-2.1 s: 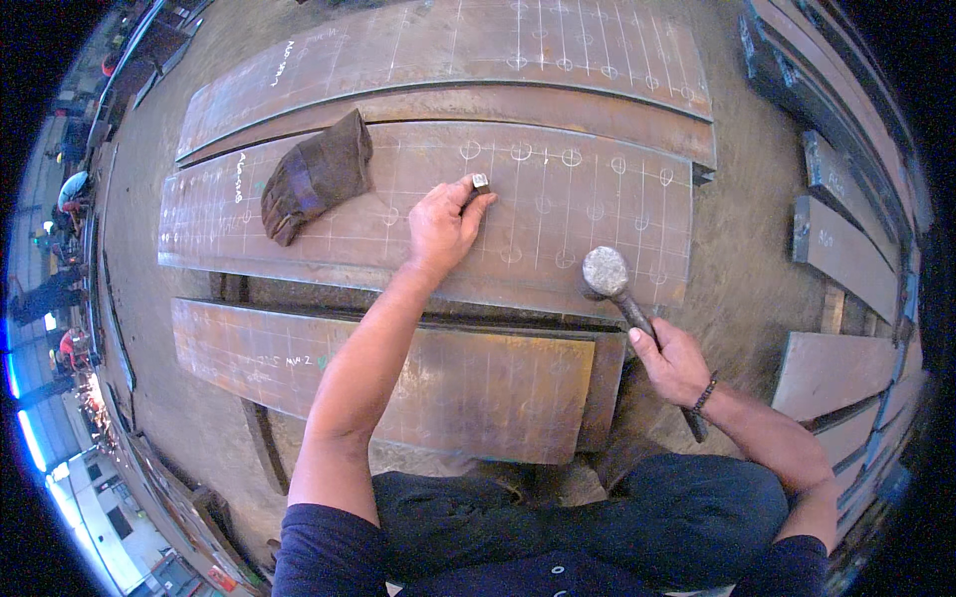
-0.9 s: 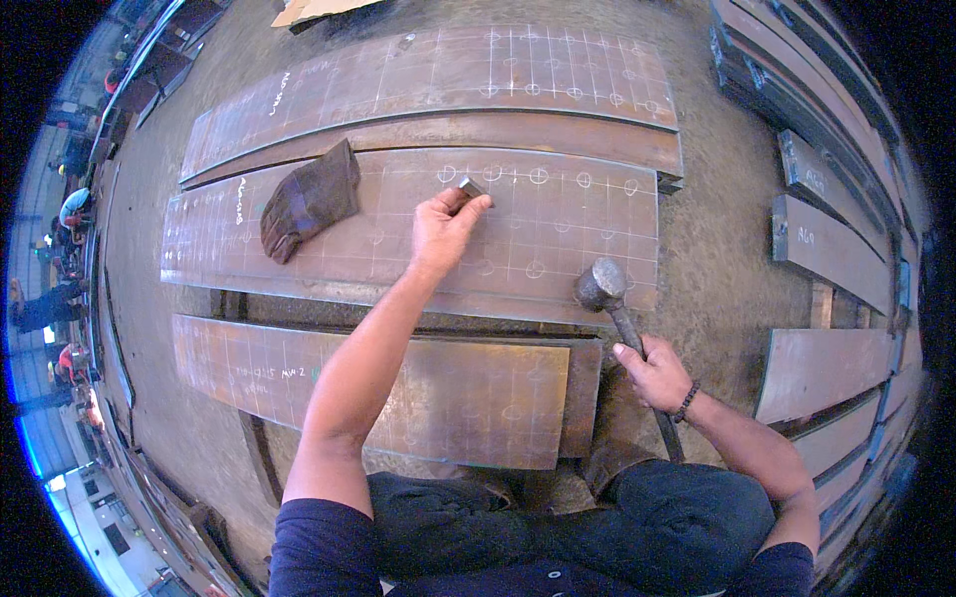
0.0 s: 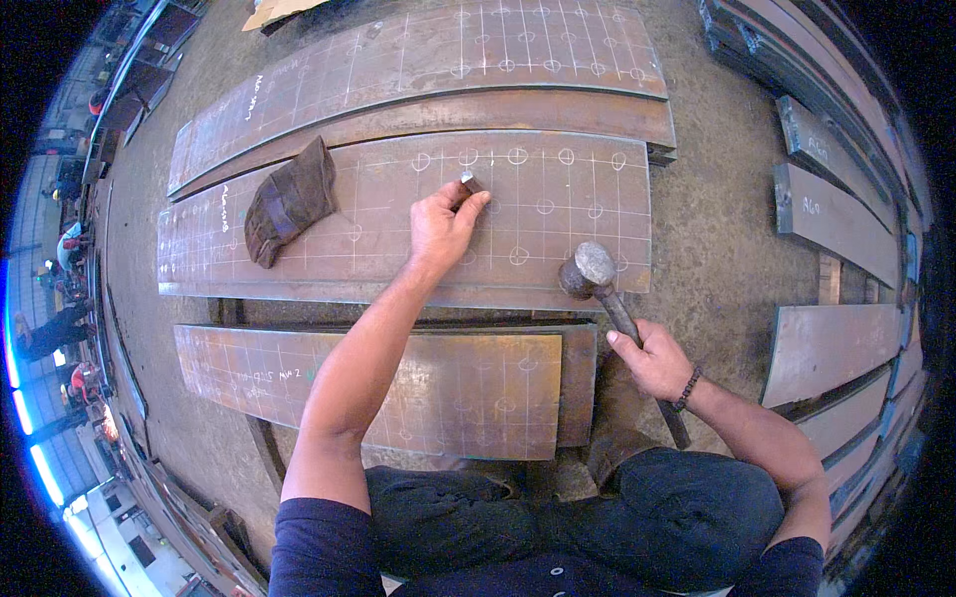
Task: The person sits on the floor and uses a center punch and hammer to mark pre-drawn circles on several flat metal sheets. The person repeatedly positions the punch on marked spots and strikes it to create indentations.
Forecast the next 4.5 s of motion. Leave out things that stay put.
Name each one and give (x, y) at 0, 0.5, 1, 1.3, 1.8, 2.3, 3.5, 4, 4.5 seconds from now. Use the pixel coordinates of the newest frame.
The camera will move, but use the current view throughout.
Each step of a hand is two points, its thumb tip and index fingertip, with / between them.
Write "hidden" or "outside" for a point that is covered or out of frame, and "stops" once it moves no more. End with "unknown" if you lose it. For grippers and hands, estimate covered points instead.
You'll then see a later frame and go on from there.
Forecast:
steel center punch: (471, 184) (467, 186) (464, 185) (468, 185) (469, 187) (468, 187) (468, 173) (516, 182) (517, 185)
steel hammer: (609, 298) (608, 301) (608, 301) (607, 300) (606, 300) (606, 299) (634, 279) (627, 295) (626, 295)
left hand: (485, 196)/(477, 191) (481, 198)/(472, 194) (483, 198)/(472, 188) (483, 197)/(472, 189) (483, 199)/(474, 191) (486, 198)/(474, 190) (486, 186)/(480, 182) (532, 196)/(523, 189) (532, 198)/(523, 189)
right hand: (612, 336)/(623, 349) (610, 336)/(626, 350) (610, 336)/(625, 348) (612, 337)/(627, 348) (611, 337)/(629, 349) (611, 336)/(628, 349) (631, 313)/(652, 333) (624, 333)/(638, 350) (624, 333)/(640, 350)

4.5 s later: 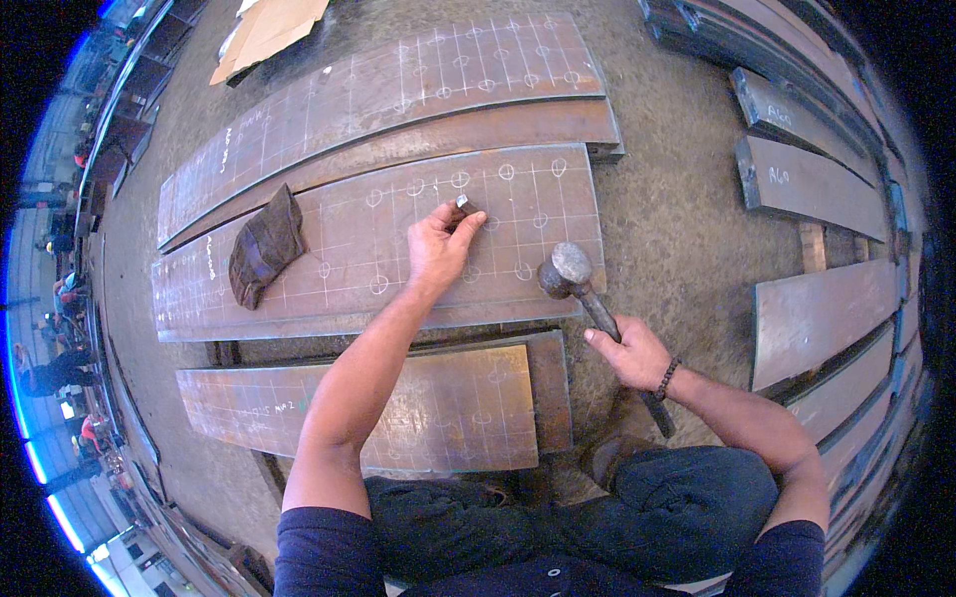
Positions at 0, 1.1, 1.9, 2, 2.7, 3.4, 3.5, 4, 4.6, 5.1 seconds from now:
steel center punch: (466, 206) (470, 206) (472, 210) (472, 211) (494, 218) (476, 191) (494, 190) (516, 198) stops
steel hammer: (587, 297) (589, 298) (588, 302) (587, 302) (607, 216) (615, 267) stops
left hand: (481, 216)/(473, 209) (483, 218)/(474, 208) (484, 224)/(474, 215) (484, 224)/(475, 215) (494, 231)/(487, 217) (493, 203)/(486, 207) (509, 203)/(501, 206) (530, 212)/(519, 208) stops
right hand: (588, 335)/(609, 349) (589, 334)/(610, 347) (588, 339)/(607, 351) (588, 339)/(607, 351) (585, 278)/(581, 259) (620, 287)/(624, 325) stops

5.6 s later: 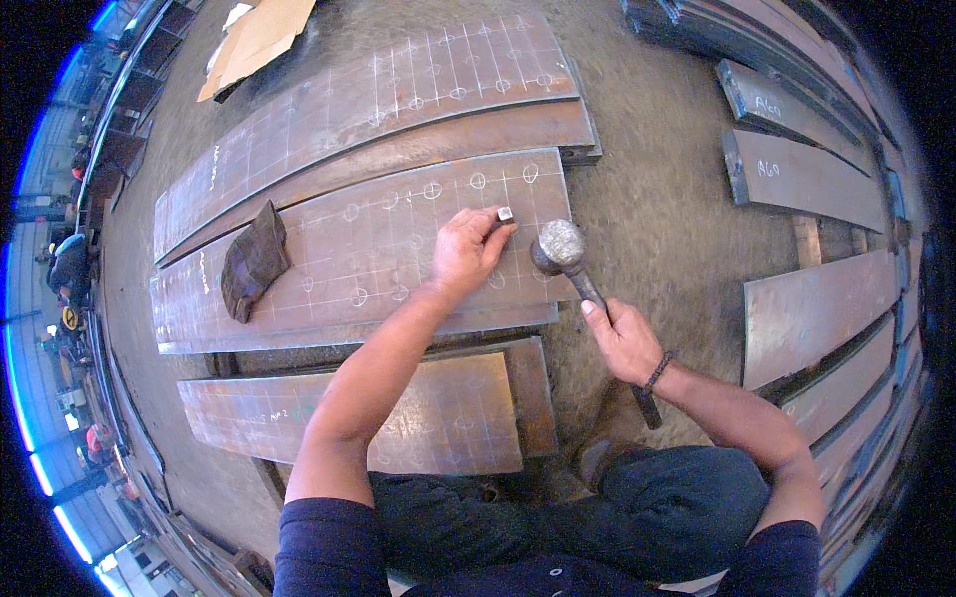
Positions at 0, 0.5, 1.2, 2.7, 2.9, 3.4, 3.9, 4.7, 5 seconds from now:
steel center punch: (503, 216) (504, 191) (505, 158) (509, 159) (508, 159) (528, 169) (495, 152) (457, 168) (456, 168)
steel hammer: (580, 278) (549, 227) (594, 275) (593, 276) (593, 276) (637, 118) (591, 236) (589, 263) (589, 262)
left hand: (509, 229)/(503, 217) (513, 233)/(506, 220) (517, 166)/(510, 171) (523, 169)/(511, 170) (522, 170)/(512, 170) (531, 181)/(524, 166) (508, 166)/(502, 164) (472, 177)/(462, 178) (470, 177)/(461, 182)
right hand: (583, 303)/(597, 321) (568, 258)/(592, 265) (601, 296)/(608, 329) (601, 298)/(606, 337) (601, 299)/(608, 336) (624, 210)/(622, 218) (598, 262)/(605, 300) (598, 284)/(603, 323) (598, 283)/(604, 322)

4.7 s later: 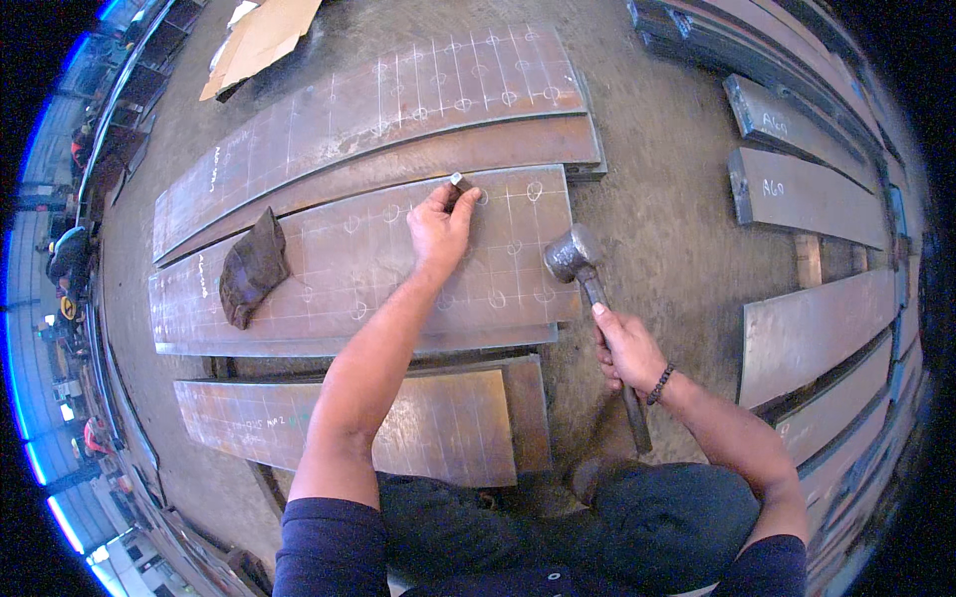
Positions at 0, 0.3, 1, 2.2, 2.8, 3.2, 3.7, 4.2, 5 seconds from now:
steel center punch: (460, 182) (459, 181) (460, 182) hidden (408, 197) (408, 195) (413, 193) (414, 194) (426, 198)
steel hammer: (590, 284) (590, 283) (589, 283) (529, 211) (567, 267) (568, 268) (568, 267) (568, 268) (529, 249)
left hand: (475, 192)/(465, 191) (473, 192)/(464, 195) (475, 192)/(465, 192) (481, 199)/(475, 184) (421, 202)/(419, 205) (423, 200)/(421, 203) (427, 199)/(419, 200) (428, 201)/(421, 200) (435, 204)/(427, 197)
right hand: (598, 305)/(602, 344) (599, 304)/(603, 343) (598, 303)/(602, 341) (539, 238)/(568, 262) (575, 285)/(578, 324) (576, 286)/(579, 324) (577, 285)/(577, 325) (577, 286)/(579, 326) (537, 283)/(557, 308)

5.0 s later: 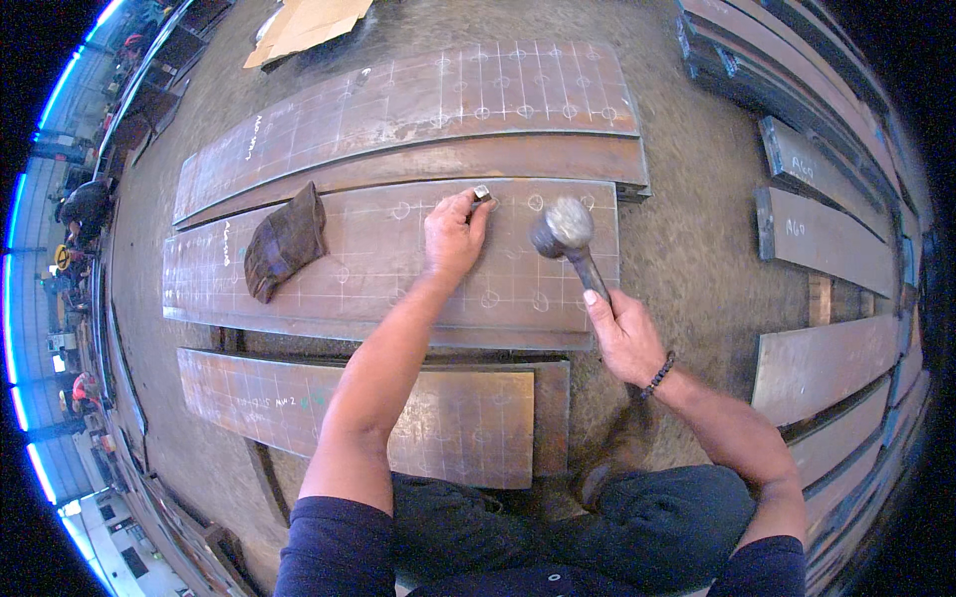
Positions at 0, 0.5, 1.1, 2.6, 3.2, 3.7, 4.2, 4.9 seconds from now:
steel center punch: (480, 196) (486, 195) (405, 196) (424, 193) (440, 196) (445, 189) (298, 241) (389, 192)
steel hammer: (580, 258) (537, 212) (579, 278) (577, 280) (511, 217) (494, 229) (529, 277) (545, 265)
left hand: (488, 203)/(480, 195) (490, 205)/(483, 191) (419, 198)/(418, 200) (436, 199)/(427, 198) (446, 204)/(435, 196) (443, 201)/(436, 190) (315, 243)/(315, 242) (398, 201)/(394, 199)
right hand: (587, 291)/(597, 317) (542, 240)/(566, 265) (583, 294)/(588, 331) (582, 298)/(590, 335) (529, 274)/(545, 286) (502, 258)/(522, 288) (533, 296)/(545, 326) (550, 286)/(550, 309)

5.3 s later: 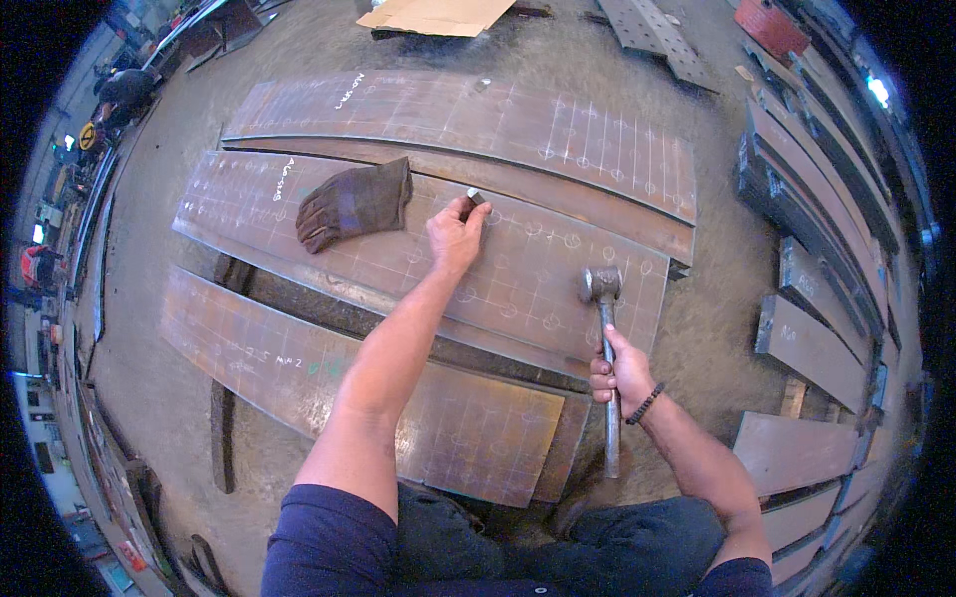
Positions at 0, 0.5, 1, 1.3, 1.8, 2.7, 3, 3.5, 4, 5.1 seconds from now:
steel center punch: (475, 197) (469, 199) (472, 197) (472, 197) (478, 199) (459, 201) (393, 221) (389, 238) stops
steel hammer: (606, 312) (604, 312) (604, 312) (605, 312) (601, 306) (566, 297) stops
left hand: (487, 205)/(476, 204) (480, 205)/(472, 205) (485, 206)/(474, 207) (485, 206)/(473, 207) (489, 209)/(478, 204) (472, 210)/(466, 210) (408, 228)/(404, 230) (404, 245)/(398, 247) stops
right hand: (610, 324)/(600, 350) (605, 326)/(597, 354) (607, 326)/(595, 352) (606, 326)/(595, 352) (599, 328)/(595, 354) (566, 311)/(568, 339) (562, 318)/(565, 345) stops

